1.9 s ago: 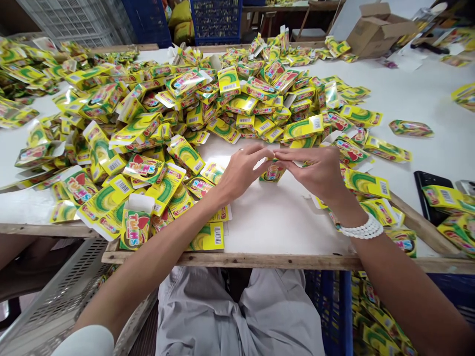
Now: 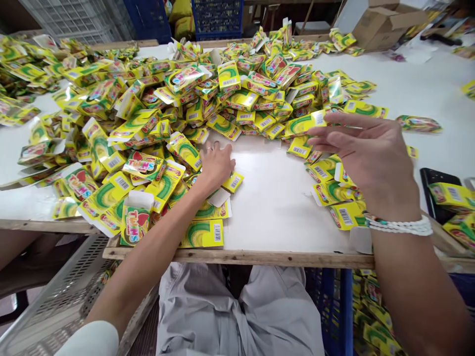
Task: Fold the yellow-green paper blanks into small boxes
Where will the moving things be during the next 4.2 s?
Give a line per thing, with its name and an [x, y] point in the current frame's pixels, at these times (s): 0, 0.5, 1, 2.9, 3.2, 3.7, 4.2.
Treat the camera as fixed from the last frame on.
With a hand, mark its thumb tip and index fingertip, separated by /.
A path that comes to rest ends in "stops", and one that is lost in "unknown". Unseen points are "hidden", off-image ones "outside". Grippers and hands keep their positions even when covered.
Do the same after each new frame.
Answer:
left hand: [229, 159]/[231, 150] [213, 136]/[215, 121] [203, 142]/[206, 129] [233, 144]/[227, 132] [219, 131]/[214, 116] [236, 143]/[226, 124] [247, 150]/[236, 161]
right hand: [320, 135]/[319, 119] [297, 152]/[298, 132] [293, 159]/[298, 131] [252, 152]/[256, 146] [254, 151]/[258, 143] [259, 149]/[265, 118] [258, 148]/[256, 124]

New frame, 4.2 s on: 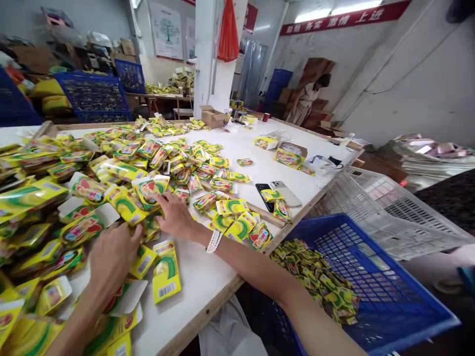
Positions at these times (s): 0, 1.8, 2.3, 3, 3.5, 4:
yellow-green paper box: [151, 191] [169, 225] [164, 225] [153, 219] [162, 220] [165, 221]
left hand: [143, 224]/[136, 238] [150, 223]/[162, 220] [163, 224]/[151, 211] [153, 220]/[142, 212] [162, 222]/[147, 213] [163, 224]/[155, 214]
right hand: [157, 216]/[146, 197] [163, 215]/[159, 207] [165, 225]/[165, 203] [155, 221]/[161, 205] [158, 216]/[163, 213] [160, 198]/[161, 199]

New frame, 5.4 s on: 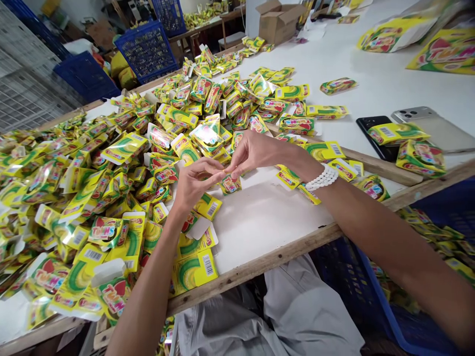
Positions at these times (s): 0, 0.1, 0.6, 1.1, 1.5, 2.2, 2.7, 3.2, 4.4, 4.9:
yellow-green paper box: [229, 182] [230, 183] [228, 180] [231, 180] [231, 181] [232, 185] [223, 169] [220, 167] hidden hidden
yellow-green paper box: [186, 150] [186, 150] [186, 150] [186, 150] [186, 150] [186, 150] [186, 150] [186, 150] [189, 152] [204, 148]
left hand: [229, 174]/[223, 179] [230, 181]/[221, 184] [224, 174]/[220, 175] [227, 176]/[222, 173] [227, 177]/[219, 171] [234, 185]/[218, 169] [233, 179]/[221, 154] [225, 178]/[219, 152] [215, 167]/[205, 154] [208, 163]/[204, 158]
right hand: [231, 178]/[229, 173] [231, 181]/[228, 176] [224, 174]/[228, 172] [219, 169]/[225, 172] [218, 169]/[229, 172] [219, 167]/[230, 171] [222, 152]/[227, 157] [218, 154]/[216, 154] [289, 80]/[290, 36] [216, 155]/[216, 141]

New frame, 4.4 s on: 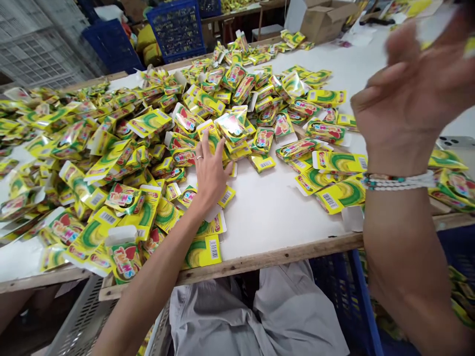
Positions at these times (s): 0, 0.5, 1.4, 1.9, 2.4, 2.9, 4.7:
yellow-green paper box: [212, 137] [231, 135] [247, 160] [246, 160] [245, 162] [244, 166] hidden
left hand: [233, 158]/[226, 143] [230, 151]/[228, 146] [240, 161]/[242, 154] [238, 161]/[241, 152] [237, 161]/[238, 145] [239, 154]/[237, 150] [222, 146]/[223, 139]
right hand: [354, 73]/[363, 25] [241, 144]/[242, 131] [240, 154]/[243, 135] [243, 143]/[245, 135] [239, 141]/[244, 137] [236, 151]/[242, 145] unknown

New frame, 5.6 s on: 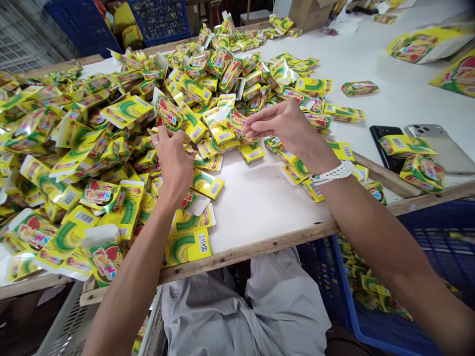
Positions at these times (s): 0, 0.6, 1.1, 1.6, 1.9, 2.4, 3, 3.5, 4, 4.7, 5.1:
yellow-green paper box: [172, 148] [219, 137] [228, 143] [230, 150] [231, 152] [234, 154] [234, 155] [234, 155] [235, 155] [238, 156] hidden
left hand: [205, 142]/[192, 140] [228, 132]/[224, 131] [226, 141]/[216, 127] [227, 148]/[224, 138] [228, 149]/[233, 141] [232, 152]/[228, 132] [230, 142]/[228, 140] [233, 141]/[226, 145] [232, 143]/[225, 147] [223, 137]/[224, 139] [211, 147]/[205, 132]
right hand: [243, 126]/[249, 123] [229, 155]/[220, 129] [225, 137]/[227, 113] [228, 136]/[230, 130] [229, 145]/[232, 141] [228, 131]/[232, 127] [228, 138]/[233, 139] [230, 139]/[231, 142] unknown

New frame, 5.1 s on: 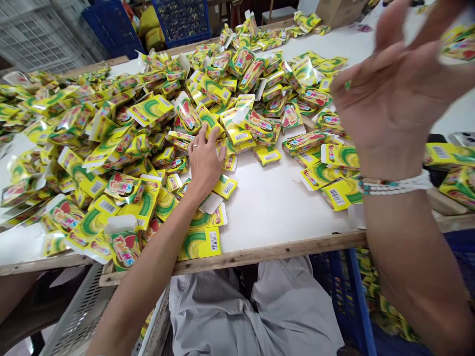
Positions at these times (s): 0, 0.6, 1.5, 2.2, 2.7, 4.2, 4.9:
yellow-green paper box: [211, 123] [210, 126] [221, 134] [220, 139] [242, 155] [237, 155] [245, 151]
left hand: [226, 147]/[222, 131] [220, 138]/[219, 127] [237, 153]/[242, 136] [225, 141]/[221, 132] [249, 140]/[237, 136] [243, 147]/[234, 140] [245, 152]/[237, 138]
right hand: [406, 41]/[336, 64] [246, 143]/[247, 140] unknown

